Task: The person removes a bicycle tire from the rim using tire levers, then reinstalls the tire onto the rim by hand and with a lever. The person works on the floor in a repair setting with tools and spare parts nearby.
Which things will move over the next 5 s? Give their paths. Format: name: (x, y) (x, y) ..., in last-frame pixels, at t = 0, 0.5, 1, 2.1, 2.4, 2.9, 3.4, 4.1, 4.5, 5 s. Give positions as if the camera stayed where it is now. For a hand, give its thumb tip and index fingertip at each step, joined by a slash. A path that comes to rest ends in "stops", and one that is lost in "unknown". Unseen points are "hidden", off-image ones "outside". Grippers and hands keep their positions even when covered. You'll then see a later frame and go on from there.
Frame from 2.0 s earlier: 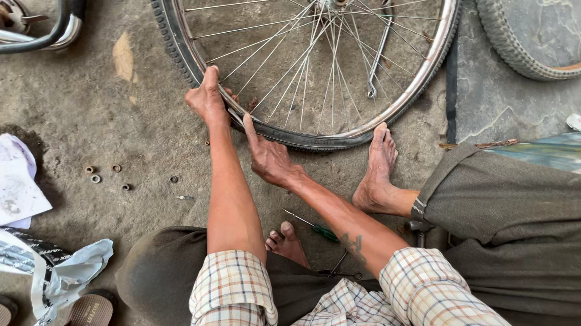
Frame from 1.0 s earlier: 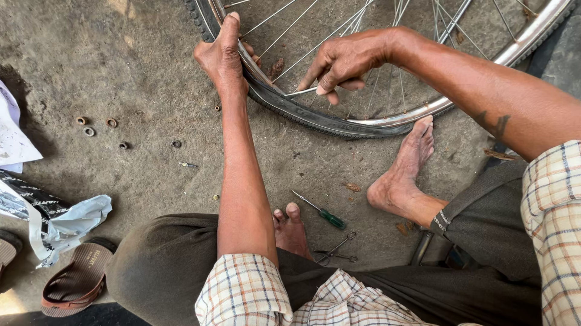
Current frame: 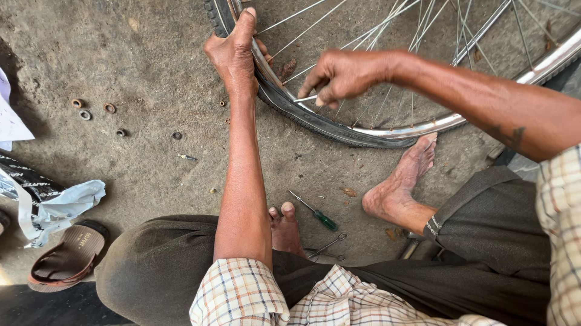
spoked bicycle wheel with black tire: (395, 25) (413, 6) (415, 3) (380, 8) outside (392, 28) (397, 28) (404, 23) (398, 27) outside
small metal tire lever: (308, 99) (299, 115) hidden hidden hidden (317, 99) (317, 102) (316, 103) (318, 105) (314, 122)
left hand: (249, 13)/(253, 29) (261, 8)/(265, 28) outside/(261, 16) outside/(245, 14) outside/(248, 6) (252, 3)/(252, 18) (252, 22)/(249, 32) (253, 31)/(251, 43) (253, 31)/(251, 42) (253, 34)/(254, 28)
right hand: (321, 105)/(302, 96) (312, 131)/(304, 98) (265, 129)/(296, 94) (255, 117)/(278, 70) (258, 109)/(277, 66) (326, 97)/(312, 77) (331, 101)/(316, 97) (329, 109)/(316, 105) (331, 112)/(316, 107) (318, 136)/(311, 125)

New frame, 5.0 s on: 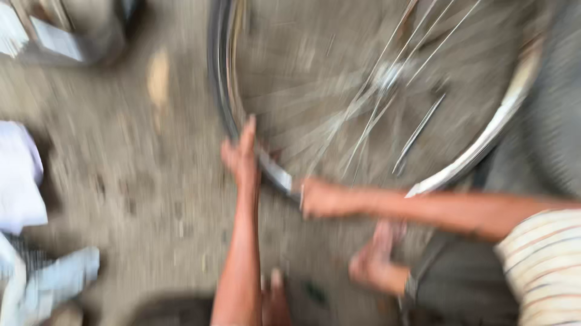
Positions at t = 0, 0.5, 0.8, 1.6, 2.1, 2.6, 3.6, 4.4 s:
spoked bicycle wheel with black tire: (381, 72) (344, 58) (346, 44) (351, 84) (351, 82) (356, 90) (338, 42) (339, 37)
small metal tire lever: (301, 196) (280, 186) (277, 183) (267, 174) (269, 193) (267, 235) stops
left hand: (249, 125)/(250, 121) (244, 103)/(242, 116) (239, 95)/(234, 102) (247, 79)/(238, 88) (247, 70)/(226, 78) (267, 92)/(215, 101) (239, 98)/(231, 114) (235, 92)/(231, 103)
right hand: (306, 209)/(299, 199) (273, 189)/(278, 159) (262, 188)/(276, 156) (257, 184)/(275, 152) (279, 201)/(278, 166) (311, 175)/(314, 159) (256, 165)/(274, 154) (257, 158)/(274, 155)

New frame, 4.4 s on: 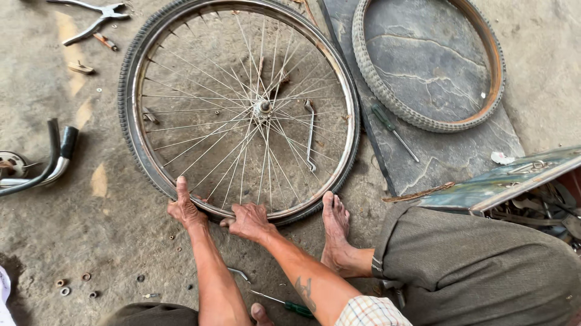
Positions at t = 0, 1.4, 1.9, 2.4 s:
spoked bicycle wheel with black tire: (243, 110) hidden (275, 75) (298, 69)

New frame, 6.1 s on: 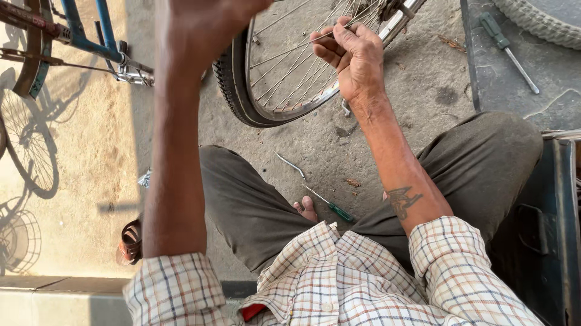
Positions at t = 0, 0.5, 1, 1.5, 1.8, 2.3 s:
spoked bicycle wheel with black tire: (313, 41) (289, 62) (250, 79) (246, 79) (246, 77) (245, 72)
left hand: (267, 9)/(248, 4) (198, 2)/(188, 18) (182, 59)/(175, 72) (178, 68)/(180, 85) (181, 74)/(181, 91) (180, 80)/(179, 87)
right hand: (340, 26)/(337, 23) (312, 35)/(302, 39) (273, 61)/(272, 59) (250, 97)/(250, 102) (223, 128)/(219, 118) (203, 130)/(214, 70)

